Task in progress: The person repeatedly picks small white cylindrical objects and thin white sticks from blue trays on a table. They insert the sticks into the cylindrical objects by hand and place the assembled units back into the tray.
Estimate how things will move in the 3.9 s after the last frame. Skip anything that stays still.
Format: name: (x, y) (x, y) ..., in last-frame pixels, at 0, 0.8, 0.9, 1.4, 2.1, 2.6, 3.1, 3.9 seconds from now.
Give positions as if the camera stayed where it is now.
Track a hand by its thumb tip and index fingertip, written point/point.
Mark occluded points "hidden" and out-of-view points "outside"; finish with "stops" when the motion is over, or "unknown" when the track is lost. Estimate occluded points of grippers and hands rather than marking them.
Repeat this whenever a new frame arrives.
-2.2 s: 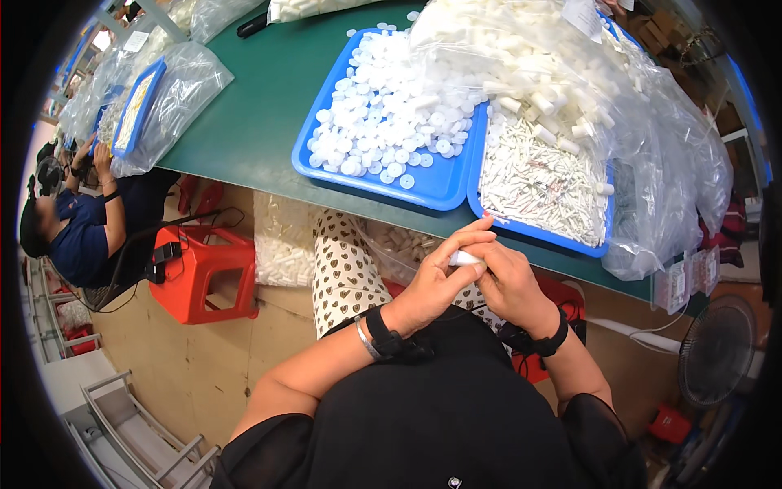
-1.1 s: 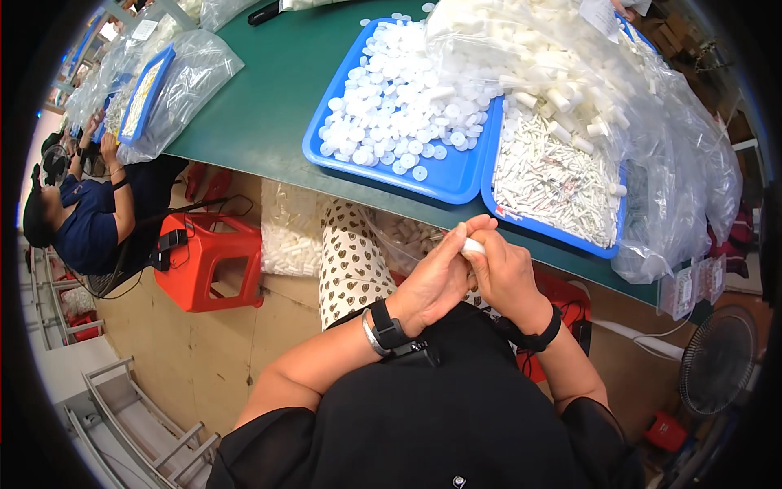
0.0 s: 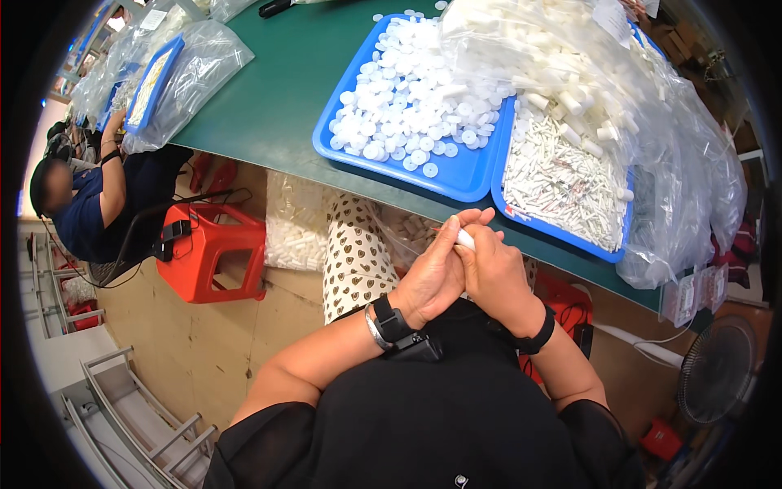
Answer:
thin white stick: hidden hidden hidden hidden (571, 180) (582, 198) (549, 214) (535, 229)
left hand: (451, 215)/(482, 211) (441, 214)/(477, 220) (442, 222)/(476, 228) (421, 229)/(433, 236) (438, 174)/(437, 170) (454, 161)/(450, 157) (484, 203)/(504, 206) (477, 203)/(493, 203)
right hand: (463, 246)/(466, 233) (477, 237)/(454, 259) (465, 241)/(446, 260) (467, 260)/(473, 247) (566, 183)/(572, 180) (575, 198)/(567, 193) (541, 215)/(535, 209) (524, 232)/(524, 226)

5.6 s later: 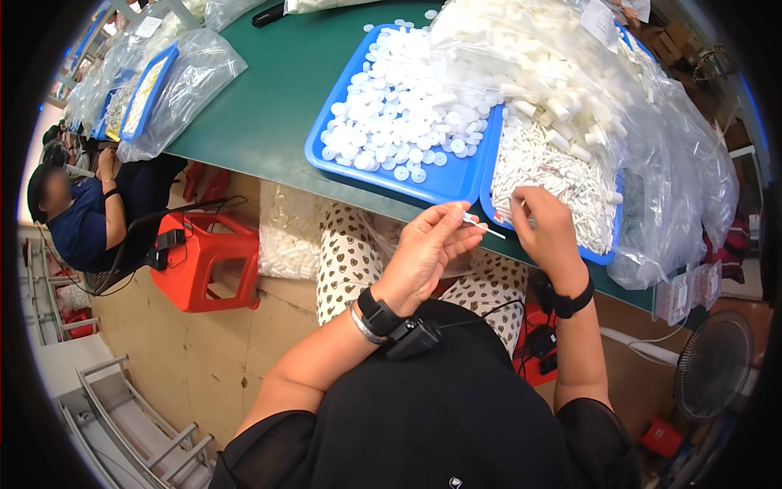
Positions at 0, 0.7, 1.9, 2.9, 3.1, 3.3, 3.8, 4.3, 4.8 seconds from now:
white plastic cylinder: (558, 139) (558, 139) (558, 167) (496, 229) (495, 232) (501, 245) (495, 244) (492, 241) (479, 238)
translucent round cap: (466, 218) (455, 201) (472, 210) (480, 221) (479, 220) (486, 231) (467, 229) (462, 233) (457, 236)
thin white stick: (486, 229) (475, 209) (492, 231) (509, 237) (493, 239) (494, 244) (496, 256) (504, 249) hidden
short white stick with red tip: hidden (503, 219) (485, 224) hidden hidden hidden hidden hidden hidden
left hand: (454, 205)/(468, 206) (449, 194)/(462, 192) (465, 203)/(482, 201) (475, 215)/(487, 209) (475, 219)/(485, 207) (483, 237)/(492, 217) (476, 226)/(477, 233) (478, 223)/(492, 234) (481, 235)/(484, 230)
right hand: (518, 204)/(519, 205) (515, 231)/(518, 224) (551, 176)/(563, 172) (497, 244)/(503, 231) (503, 236)/(500, 235) (504, 241)/(503, 237) (631, 243)/(633, 237) (546, 249)/(549, 226) (500, 251)/(502, 237)

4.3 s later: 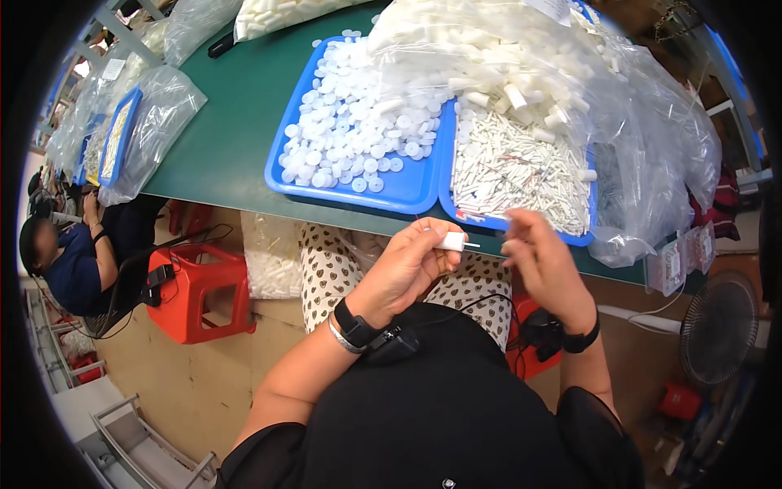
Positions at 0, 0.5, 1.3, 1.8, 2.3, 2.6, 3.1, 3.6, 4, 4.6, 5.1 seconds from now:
white plastic cylinder: (453, 241) (440, 239) (443, 249) (438, 250) (428, 247) (420, 246) (405, 277) hidden hidden hidden hidden
translucent round cap: (427, 235) (423, 239) (437, 249) (429, 245) (422, 238) hidden hidden hidden hidden hidden hidden
translucent round cap: hidden hidden hidden hidden hidden hidden hidden hidden hidden (432, 193) (438, 217)
thin white stick: hidden hidden hidden hidden hidden hidden hidden hidden hidden (482, 220) (464, 231)
left hand: (441, 223)/(458, 232) (446, 235)/(449, 230) (433, 231)/(463, 213) (426, 226)/(451, 208) (406, 221)/(445, 209) (403, 230)/(439, 220) (397, 256)/(426, 260) (396, 226)/(409, 233) (397, 173)/(396, 156) (423, 189)/(432, 182) (427, 216)/(442, 205)
right hand: (516, 240)/(516, 216) (468, 248)/(469, 234) (447, 257)/(449, 241) (440, 258)/(445, 236) (431, 249)/(434, 240) (427, 246)/(429, 251) (411, 268)/(415, 273) (477, 234)/(479, 227) (510, 180)/(513, 179) (491, 225)/(497, 223) (477, 238)/(483, 233)

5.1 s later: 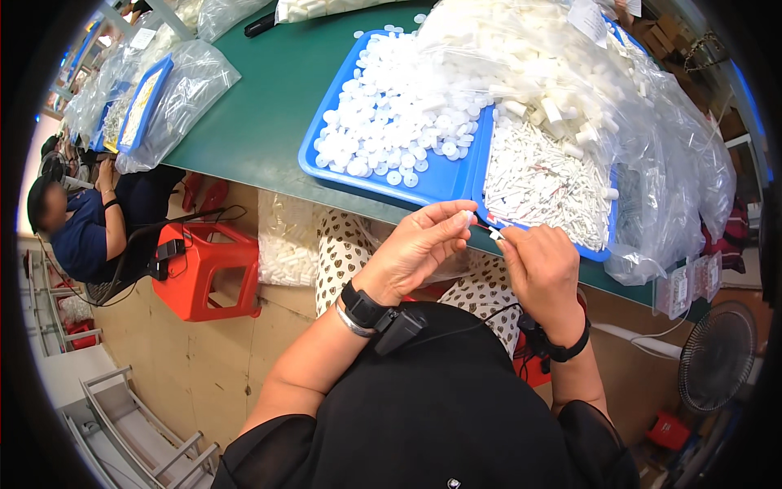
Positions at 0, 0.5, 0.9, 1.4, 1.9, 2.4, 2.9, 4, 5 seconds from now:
white plastic cylinder: (573, 150) (573, 150) (573, 150) (573, 150) (573, 150) (573, 150) (573, 150) (573, 152) (546, 135)
translucent round cap: (469, 218) (479, 232) (475, 231) (466, 219) (452, 204) (449, 206) (455, 211) (465, 220) (456, 219)
thin white stick: (494, 233) (485, 236) (480, 234) (483, 236) (471, 215) (470, 216) (472, 222) (486, 235) (479, 234)
short white stick with red tip: hidden hidden hidden hidden (499, 226) (496, 228) (490, 230) (477, 229) (470, 228)
left hand: (459, 215)/(473, 207) (474, 233)/(493, 233) (465, 224)/(478, 225) (454, 210)/(467, 208) (443, 202)/(456, 196) (439, 204)/(452, 198) (447, 209)/(459, 203) (456, 215)/(469, 210) (448, 212)/(463, 211)
right hand: (506, 242)/(512, 238) (489, 240)/(486, 251) (485, 239)/(486, 241) (530, 189)/(532, 192) (511, 237)/(513, 231) (505, 237)/(510, 231) (499, 236)/(503, 231) (572, 150)/(572, 138) (546, 149)/(547, 136)

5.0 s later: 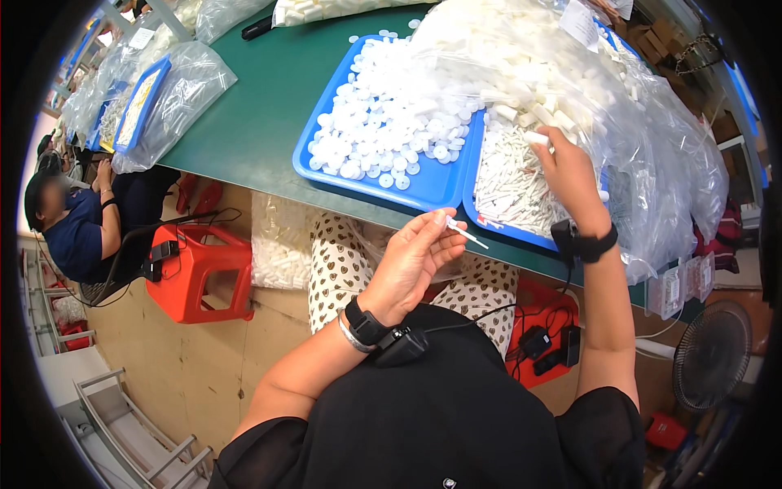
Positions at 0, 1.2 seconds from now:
white plastic cylinder: (536, 138) (472, 245)
translucent round cap: (447, 221) (462, 236)
thin white stick: (469, 236) (487, 258)
left hand: (439, 214)/(454, 213) (456, 235)/(466, 231)
right hand: (536, 152)/(538, 139) (473, 258)/(480, 252)

